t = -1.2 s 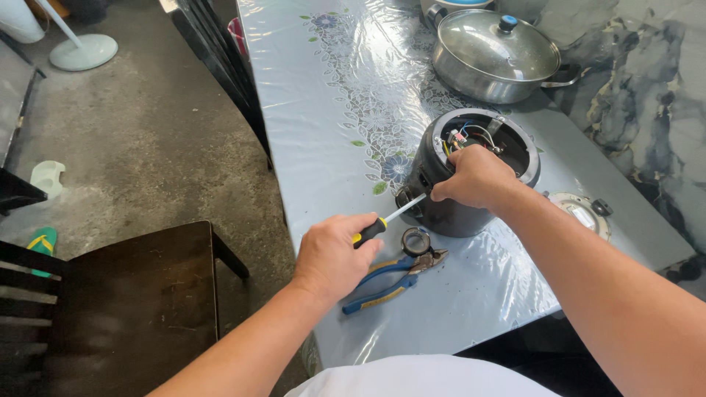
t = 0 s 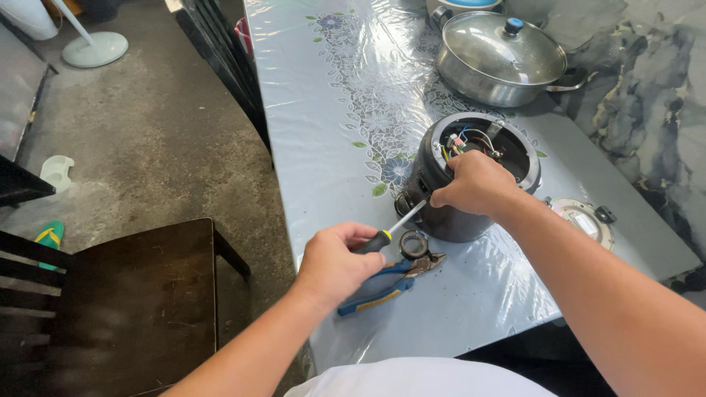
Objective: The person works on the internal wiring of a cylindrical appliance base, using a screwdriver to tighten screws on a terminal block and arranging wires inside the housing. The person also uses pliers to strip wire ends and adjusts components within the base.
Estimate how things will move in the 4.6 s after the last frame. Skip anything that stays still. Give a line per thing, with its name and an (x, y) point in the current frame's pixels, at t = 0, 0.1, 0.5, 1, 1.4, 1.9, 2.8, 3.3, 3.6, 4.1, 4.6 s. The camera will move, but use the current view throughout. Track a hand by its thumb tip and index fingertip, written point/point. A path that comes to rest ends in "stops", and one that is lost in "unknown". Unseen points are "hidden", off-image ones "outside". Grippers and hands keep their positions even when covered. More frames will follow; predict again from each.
black and yellow screwdriver: (385, 236) (386, 240) (379, 237) (378, 240) (370, 226) (368, 229) (378, 244) (357, 225) (355, 216) (357, 211) (349, 204)
left hand: (380, 256)/(378, 237) (376, 255)/(380, 240) (365, 238)/(370, 243) (358, 238)/(375, 249) (365, 249)/(356, 227) (370, 237)/(357, 240) (372, 252)/(374, 246) (357, 240)/(354, 220) (352, 231)/(354, 216) (352, 221)/(358, 214) (340, 193)/(346, 207)
right hand: (436, 204)/(447, 186) (437, 204)/(450, 187) (435, 205)/(447, 183) (435, 208)/(450, 189) (433, 207)/(446, 190) (433, 208)/(440, 192) (433, 209)/(444, 193) (423, 204)/(451, 177) (411, 192)/(444, 166) (409, 192)/(444, 182) (413, 194)/(445, 185)

